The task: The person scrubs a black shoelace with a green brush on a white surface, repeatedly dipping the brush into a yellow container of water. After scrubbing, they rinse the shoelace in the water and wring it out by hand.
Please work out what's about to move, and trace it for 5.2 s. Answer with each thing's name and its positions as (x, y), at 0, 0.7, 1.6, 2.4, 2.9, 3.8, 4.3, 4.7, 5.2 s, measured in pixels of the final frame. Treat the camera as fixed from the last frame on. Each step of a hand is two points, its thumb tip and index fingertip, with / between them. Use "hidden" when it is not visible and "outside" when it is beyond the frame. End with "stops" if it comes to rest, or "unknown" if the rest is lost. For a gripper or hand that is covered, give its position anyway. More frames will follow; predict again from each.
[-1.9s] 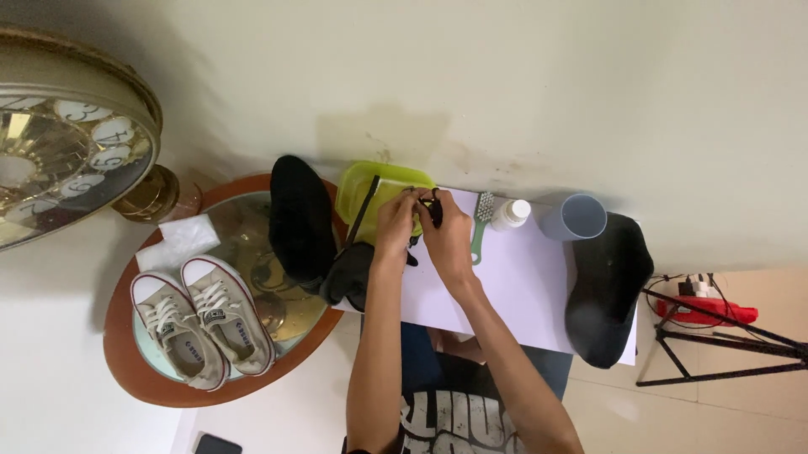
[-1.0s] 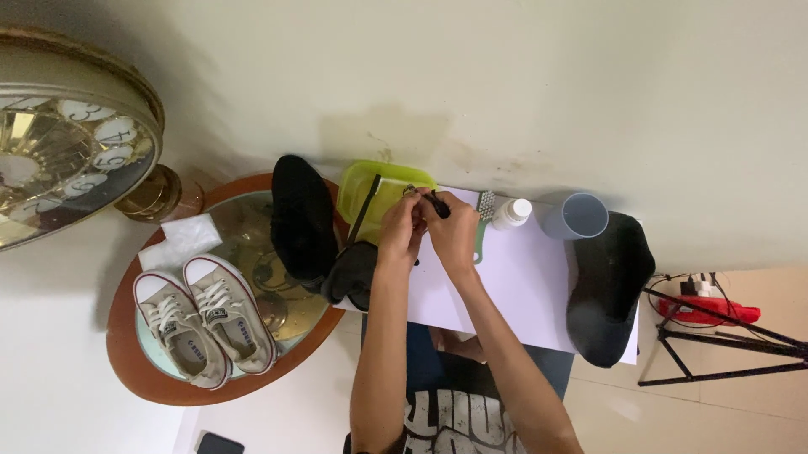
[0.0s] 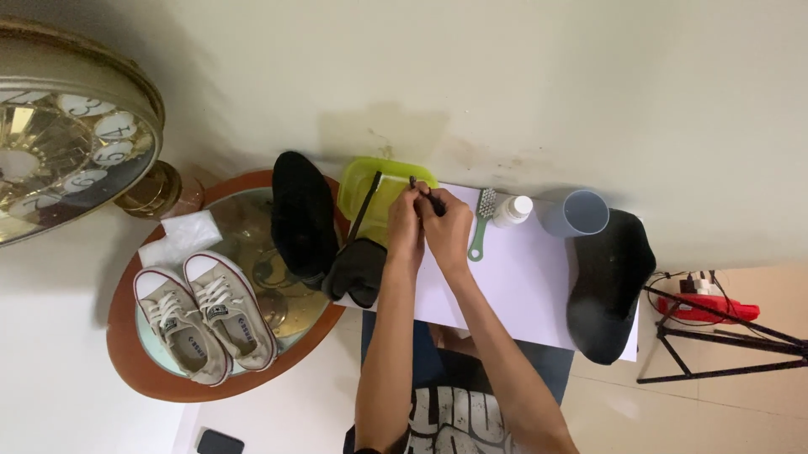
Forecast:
black shoelace: (429, 198) (425, 207) (429, 212) (434, 195) (441, 193) (434, 194) (427, 202) (427, 216) (430, 210)
left hand: (417, 187)/(429, 188) (403, 183)/(416, 192) (407, 180)/(416, 189) (392, 161)/(403, 167) (400, 170)/(419, 181) (420, 179)/(436, 175) (416, 181)/(426, 186) (404, 180)/(407, 188) (412, 180)/(427, 176)
right hand: (424, 197)/(419, 202) (423, 206)/(413, 211) (428, 213)/(419, 219) (438, 194)/(434, 205) (438, 187)/(433, 202) (428, 189)/(428, 207) (422, 199)/(417, 212) (424, 212)/(419, 224) (426, 206)/(420, 220)

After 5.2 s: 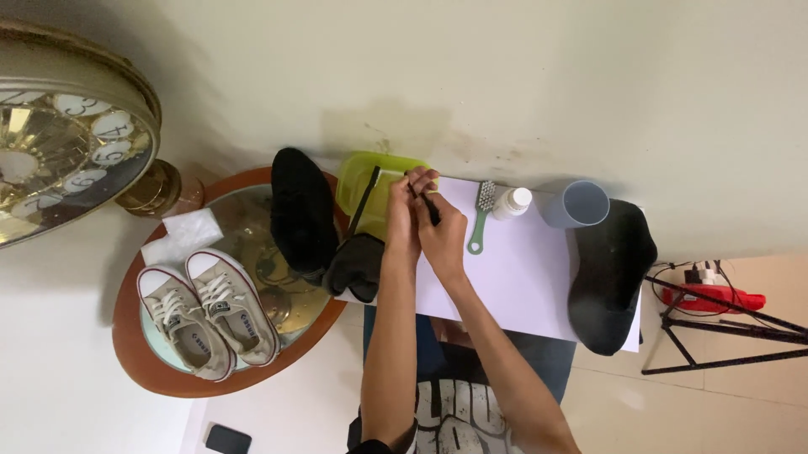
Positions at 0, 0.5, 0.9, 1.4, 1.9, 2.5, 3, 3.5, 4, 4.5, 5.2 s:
black shoelace: (427, 206) (431, 219) (427, 232) (425, 251) (440, 215) (447, 176) (434, 191) (432, 195) (427, 199) stops
left hand: (408, 176)/(423, 171) (412, 185)/(420, 194) (398, 177)/(410, 186) (395, 176)/(406, 185) (395, 181)/(403, 188) (412, 176)/(429, 172) (416, 177)/(433, 161) (414, 179)/(433, 178) (408, 179)/(426, 177) (409, 181)/(426, 176) (411, 186)/(418, 191)
right hand: (423, 201)/(417, 215) (429, 213)/(421, 223) (427, 233)/(416, 238) (432, 259)/(423, 270) (448, 221)/(438, 233) (447, 166)/(452, 164) (424, 185)/(423, 204) (422, 187)/(419, 209) (417, 193)/(416, 217) (424, 194)/(421, 217) (428, 197)/(426, 221)

